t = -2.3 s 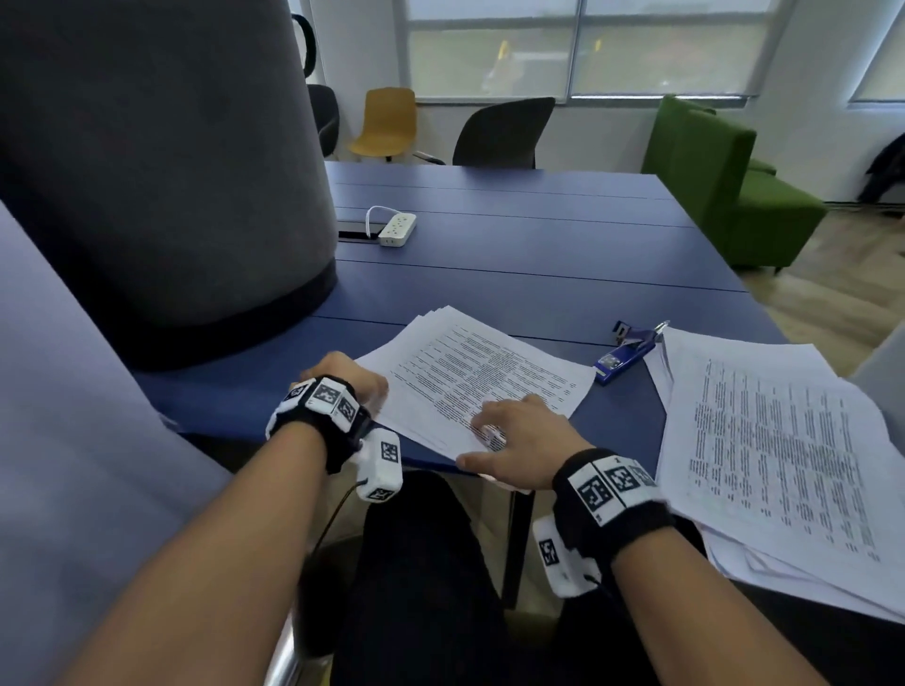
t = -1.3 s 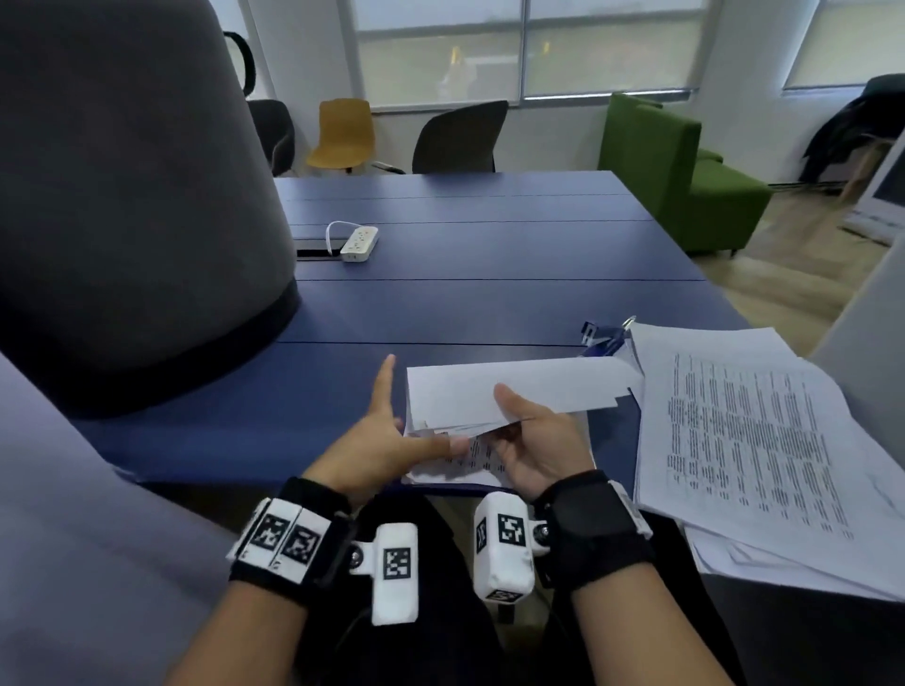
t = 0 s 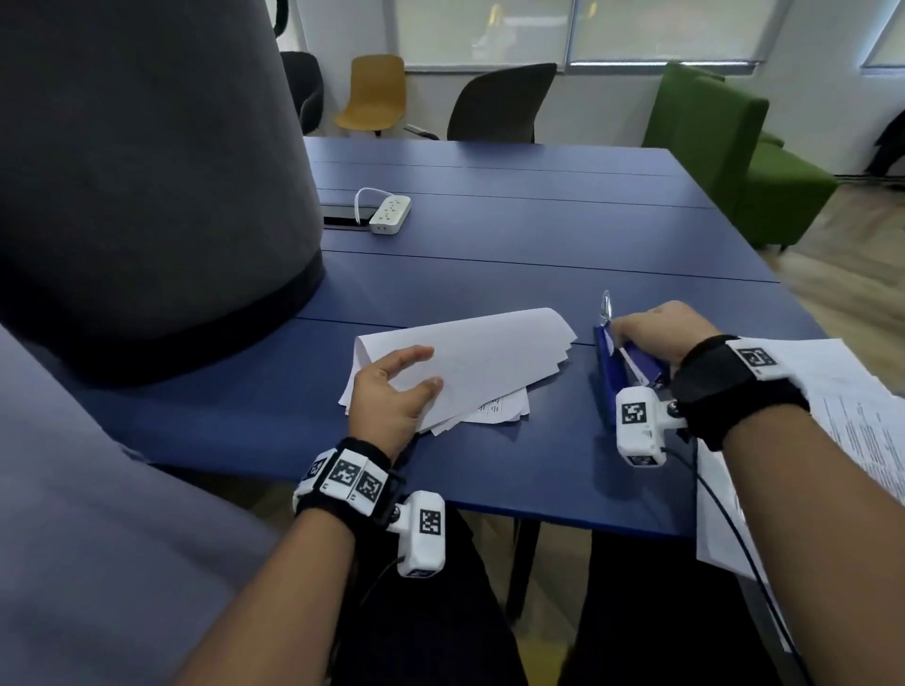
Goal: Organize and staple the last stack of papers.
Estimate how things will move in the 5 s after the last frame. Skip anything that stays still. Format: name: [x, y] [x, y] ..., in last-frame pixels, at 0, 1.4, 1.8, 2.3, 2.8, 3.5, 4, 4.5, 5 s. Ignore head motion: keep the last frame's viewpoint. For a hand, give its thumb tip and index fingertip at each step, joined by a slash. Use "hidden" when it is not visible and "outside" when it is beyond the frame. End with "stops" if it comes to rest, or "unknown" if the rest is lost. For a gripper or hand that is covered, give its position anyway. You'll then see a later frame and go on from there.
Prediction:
thin stack of printed sheets: [467, 361] [449, 339] [443, 333] [439, 341] [443, 337] [445, 340] [441, 339] [438, 341] [446, 347]
blue stapler: [619, 368] [468, 403] [472, 428] [524, 407] [475, 389] [470, 387] [456, 387] [504, 389] [561, 390]
left hand: [436, 379]/[431, 352] [430, 372]/[416, 341] [425, 373]/[408, 344] [420, 373]/[406, 342] [423, 376]/[412, 343] [424, 379]/[414, 344] [426, 374]/[416, 342] [429, 375]/[418, 346] [411, 388]/[424, 328]
right hand: [610, 342]/[623, 350] [453, 408]/[419, 378] [445, 383]/[422, 373] [493, 368]/[470, 345] [466, 389]/[445, 367] [463, 388]/[443, 368] [450, 401]/[454, 371] [463, 400]/[444, 360] [552, 349]/[541, 332]

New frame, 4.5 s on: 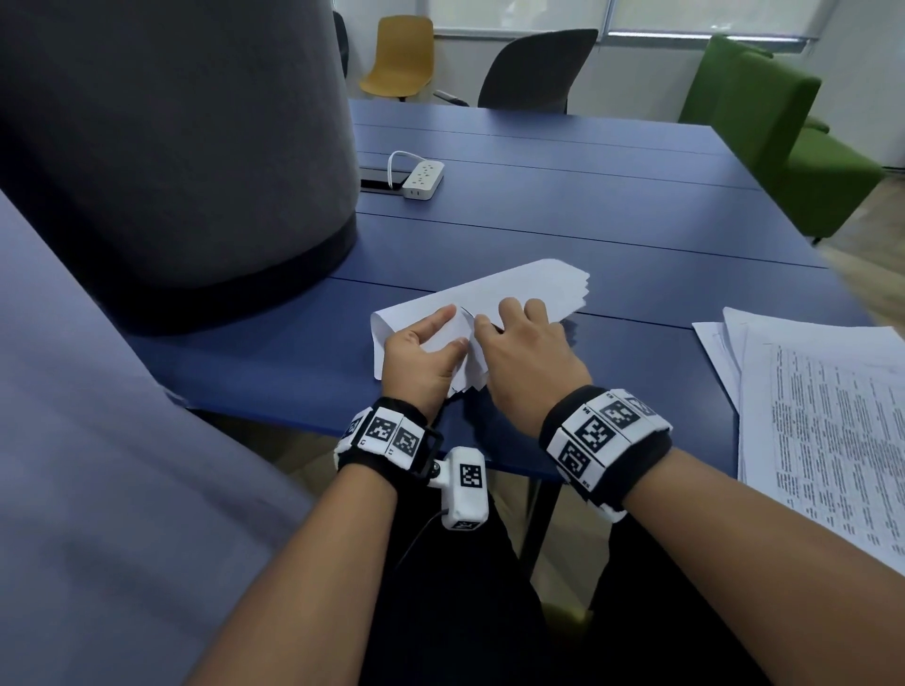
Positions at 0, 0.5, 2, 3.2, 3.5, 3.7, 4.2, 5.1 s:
thin stack of printed sheets: [478, 304] [485, 311] [630, 312] [655, 324] [645, 330] [626, 337] [610, 319] [627, 305]
blue stapler: [555, 350] [620, 353] [816, 513] [876, 563] [833, 613] [812, 630] [780, 497] [745, 496]
left hand: [467, 338]/[456, 309] [450, 350]/[464, 291] [568, 335]/[590, 321] [648, 376]/[644, 342] [637, 383]/[636, 364] [617, 386]/[625, 363] [637, 372]/[630, 346] [626, 283]/[622, 286]
right hand: [503, 363]/[485, 323] [602, 314]/[591, 297] [629, 425]/[621, 337] [651, 429]/[677, 320] [654, 433]/[670, 341] [653, 435]/[657, 351] [645, 420]/[659, 332] [645, 416]/[662, 332]

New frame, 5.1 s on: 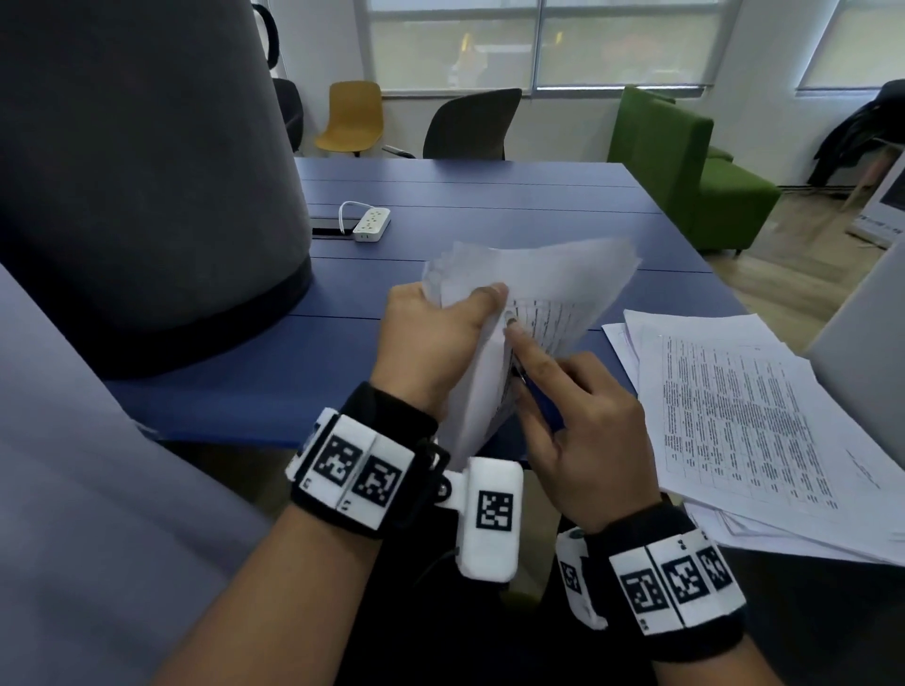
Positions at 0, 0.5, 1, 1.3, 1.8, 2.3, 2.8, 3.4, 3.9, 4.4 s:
thin stack of printed sheets: [516, 308] [412, 291] [443, 350] [443, 350] [443, 350] [443, 350] [457, 345] [484, 398] [453, 440] [438, 451]
blue stapler: [543, 407] [564, 411] [397, 493] [309, 571] [300, 563] [322, 509] [633, 356] [684, 376] [768, 390] [768, 390]
left hand: [499, 289]/[496, 292] [341, 260]/[375, 270] [323, 392]/[300, 372] [237, 449]/[243, 411] [185, 455]/[236, 402] [221, 419]/[244, 412] [411, 374]/[366, 350] [397, 412]/[368, 368] [371, 392]/[320, 356] [373, 420]/[321, 340]
right hand: [522, 385]/[522, 321] [548, 371]/[568, 308] [433, 440]/[425, 386] [306, 545]/[287, 502] [303, 553]/[299, 520] [332, 513]/[320, 488] [619, 349]/[647, 333] [688, 395]/[692, 378] [486, 425]/[507, 391] [500, 404]/[515, 380]

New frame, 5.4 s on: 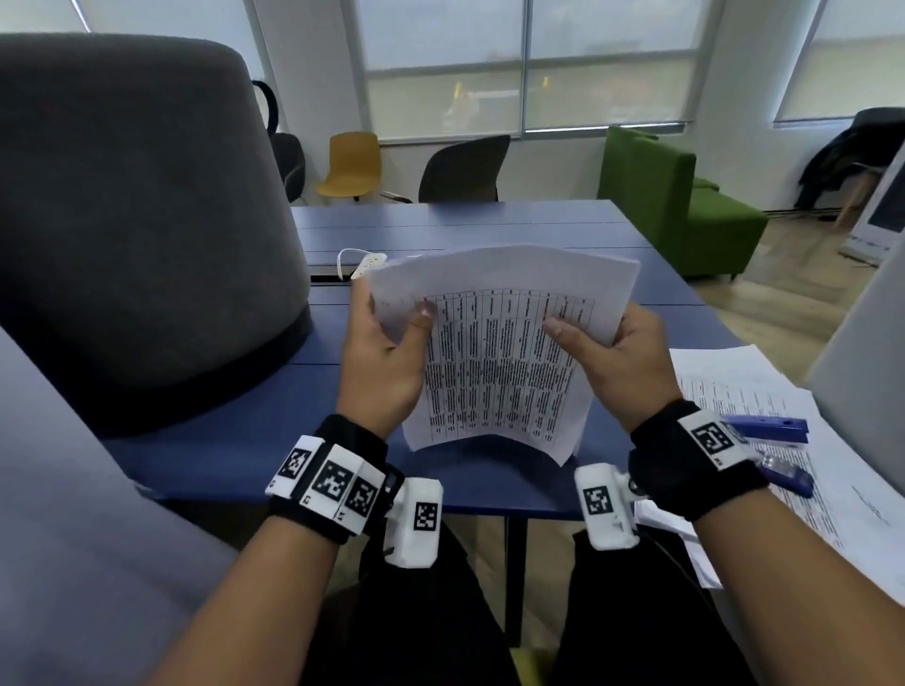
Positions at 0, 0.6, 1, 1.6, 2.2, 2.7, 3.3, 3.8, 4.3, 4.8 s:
thin stack of printed sheets: [499, 354] [499, 367] [504, 357] [473, 434] [527, 452] [533, 493] [531, 480] [555, 362] [717, 455] [745, 404]
blue stapler: [771, 447] [771, 447] [771, 447] [716, 439] [617, 284] [451, 309] [464, 285] [772, 296] [835, 350] [581, 374]
left hand: [426, 302]/[398, 271] [426, 319]/[414, 285] [433, 319]/[416, 294] [415, 374]/[401, 353] [456, 405]/[462, 391] [457, 408]/[468, 407] [454, 412]/[469, 402] [475, 331]/[485, 306] [636, 415]/[635, 402] [459, 412]/[456, 392]
right hand: [550, 323]/[554, 306] [547, 339]/[547, 316] [547, 349]/[549, 325] [693, 444]/[730, 421] [597, 278]/[619, 280] [451, 292]/[462, 317] [485, 246]/[487, 275] [778, 241]/[789, 249] [799, 330]/[828, 308] [565, 369]/[572, 354]

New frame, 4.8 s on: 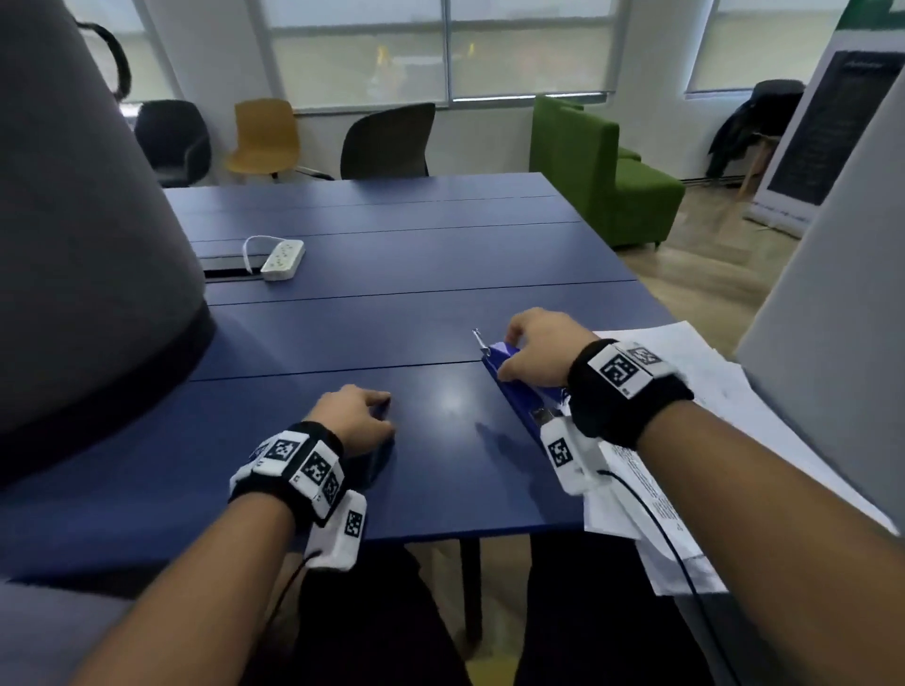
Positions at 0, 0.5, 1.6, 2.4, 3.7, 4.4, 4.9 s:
thin stack of printed sheets: [686, 389] [686, 389] [686, 389] [686, 389] [610, 413] [357, 319] [371, 360]
blue stapler: [519, 388] [463, 366] [492, 380] stops
large pile of printed papers: [693, 474] [693, 474] [693, 474] [693, 474] [633, 400] [326, 299] [340, 330]
left hand: [391, 426]/[388, 401] [358, 432]/[360, 399] [621, 429]/[594, 408] [622, 445]/[571, 369] [565, 407]/[565, 381] [258, 331]/[231, 303] [275, 344]/[234, 321]
right hand: [504, 369]/[511, 351] [470, 343]/[482, 342] [665, 426]/[709, 424] [675, 457]/[708, 439] [667, 405]/[723, 364] [402, 318]/[423, 304] [392, 383]/[400, 362]

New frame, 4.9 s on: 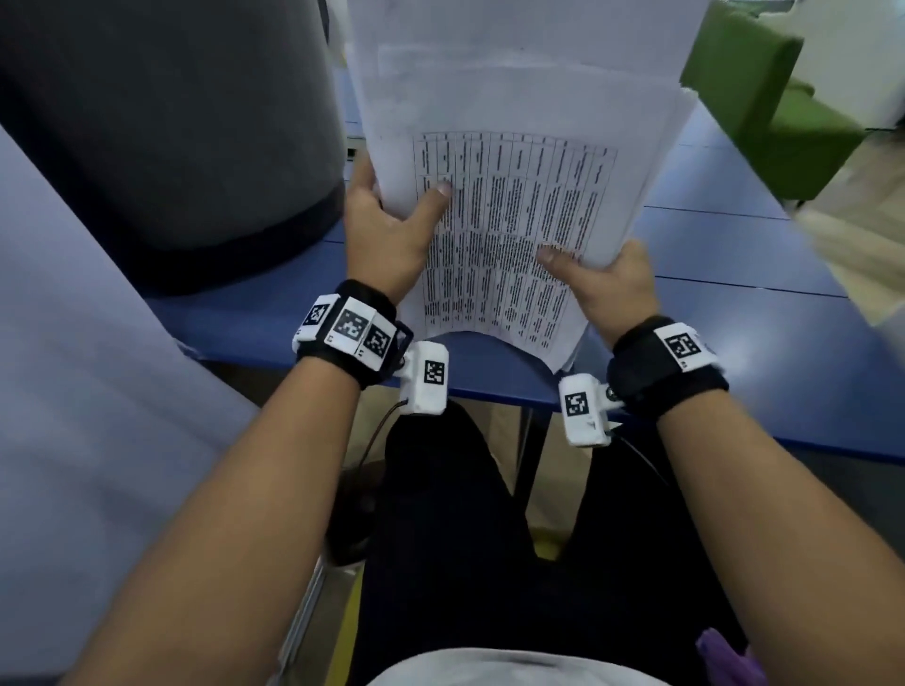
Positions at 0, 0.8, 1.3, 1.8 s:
thin stack of printed sheets: [509, 233] [543, 226] [583, 228] [796, 336]
large pile of printed papers: [516, 177] [558, 166] [599, 168] [787, 317]
left hand: [441, 192]/[407, 165] [494, 208]/[477, 185] [530, 215]/[507, 193] [744, 320]/[732, 318]
right hand: [539, 247]/[549, 231] [565, 245]/[584, 229] [618, 250]/[623, 235] [840, 334]/[876, 277]

